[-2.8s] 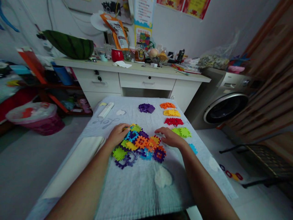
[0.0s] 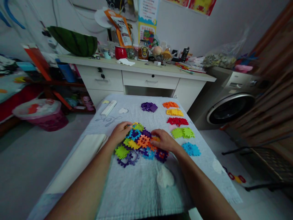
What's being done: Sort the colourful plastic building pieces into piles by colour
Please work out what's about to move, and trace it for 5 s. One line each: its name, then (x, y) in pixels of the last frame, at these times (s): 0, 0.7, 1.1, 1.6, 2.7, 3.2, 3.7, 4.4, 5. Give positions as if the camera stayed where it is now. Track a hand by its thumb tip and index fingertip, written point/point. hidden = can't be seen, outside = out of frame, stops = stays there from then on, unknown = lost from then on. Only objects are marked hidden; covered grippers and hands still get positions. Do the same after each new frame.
orange plastic building piece: (155, 141) (155, 142) (156, 142) (168, 115) hidden hidden hidden hidden hidden
solid yellow building piece: hidden hidden hidden (157, 142) (157, 142) (157, 141) (170, 122) (176, 112) hidden
right hand: (152, 142)/(151, 134) (153, 149)/(153, 138) (156, 150)/(154, 137) (167, 120)/(167, 111) (160, 116)/(158, 113) (157, 147)/(153, 136) (168, 126)/(166, 119) (182, 112)/(180, 107) (155, 130)/(154, 128)

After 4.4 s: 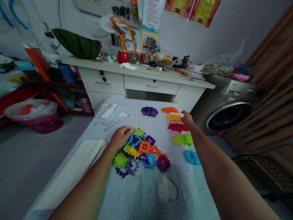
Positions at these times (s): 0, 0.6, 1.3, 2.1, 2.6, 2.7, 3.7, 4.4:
orange window building piece: (145, 147) (145, 147) (155, 133) (157, 134) (157, 134) (157, 133) (171, 109) (172, 110)
right hand: (183, 118)/(181, 113) (157, 137)/(156, 134) (158, 135)/(158, 132) (156, 138)/(159, 133) (159, 138)/(158, 132) (159, 137)/(158, 131) (173, 109)/(173, 110) (176, 111)/(174, 111)

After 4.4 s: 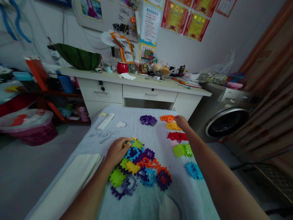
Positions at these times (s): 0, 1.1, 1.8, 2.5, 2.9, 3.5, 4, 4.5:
purple window building piece: (149, 154) (149, 154) (150, 154) (156, 148) stops
right hand: (175, 120)/(173, 119) (171, 119)/(168, 119) (150, 160)/(148, 151) (157, 152)/(157, 143) (157, 154)/(157, 144) (160, 155)/(157, 142) stops

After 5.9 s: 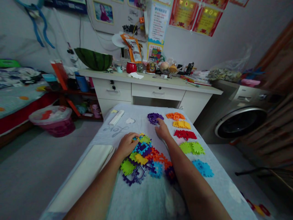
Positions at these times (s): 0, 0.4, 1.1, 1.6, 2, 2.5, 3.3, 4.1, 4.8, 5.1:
lime green building piece: (145, 139) (145, 139) (146, 137) (153, 132) (153, 134) (157, 132) (185, 147) stops
purple frame building piece: (170, 174) (170, 174) (170, 174) (170, 174) (170, 174) (170, 174) (170, 174) (171, 171) (166, 168) (164, 147)
right hand: (157, 127)/(156, 119) (150, 140)/(148, 135) (151, 136)/(148, 135) (158, 132)/(155, 130) (157, 138)/(152, 130) (160, 136)/(156, 128) (188, 152)/(183, 142) (171, 173)/(168, 163) (168, 165)/(167, 162) (165, 145)/(166, 144)

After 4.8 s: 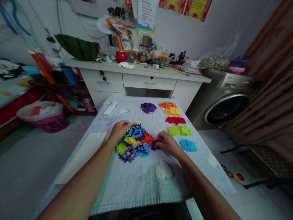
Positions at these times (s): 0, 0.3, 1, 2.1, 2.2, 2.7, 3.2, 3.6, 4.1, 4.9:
purple frame building piece: (156, 145) (153, 128) (152, 124) hidden hidden hidden hidden hidden hidden hidden
light blue frame building piece: (137, 132) (137, 132) (137, 132) (137, 132) (137, 132) (138, 132) (140, 129) (165, 126) (190, 143) (185, 144)
left hand: (130, 125)/(130, 125) (129, 124)/(129, 125) (130, 131)/(129, 127) (129, 133)/(129, 129) (128, 133)/(129, 129) (128, 133)/(129, 128) (127, 132)/(128, 128) (128, 133)/(129, 129) (132, 136)/(131, 129) (132, 131)/(133, 128)
right hand: (158, 144)/(157, 142) (156, 128)/(156, 127) (153, 128)/(151, 121) (142, 131)/(141, 126) (141, 137)/(139, 129) (145, 135)/(140, 127) (143, 135)/(140, 127) (166, 131)/(165, 124) (193, 148)/(190, 139) (184, 144)/(181, 135)

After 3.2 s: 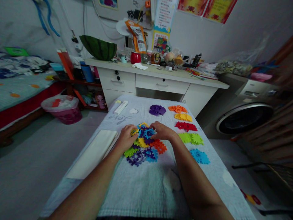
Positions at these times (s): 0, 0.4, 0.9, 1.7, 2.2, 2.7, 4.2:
light blue frame building piece: (149, 133) (176, 132) (203, 155) (196, 154) hidden hidden hidden
solid yellow building piece: (143, 142) (143, 142) (143, 142) (143, 142) (150, 143) (152, 143) (157, 138)
right hand: (152, 139)/(150, 130) (178, 138)/(176, 130) (206, 161)/(203, 150) (195, 155)/(192, 144) (153, 146)/(148, 142) (156, 140)/(153, 137) (157, 142)/(158, 138)

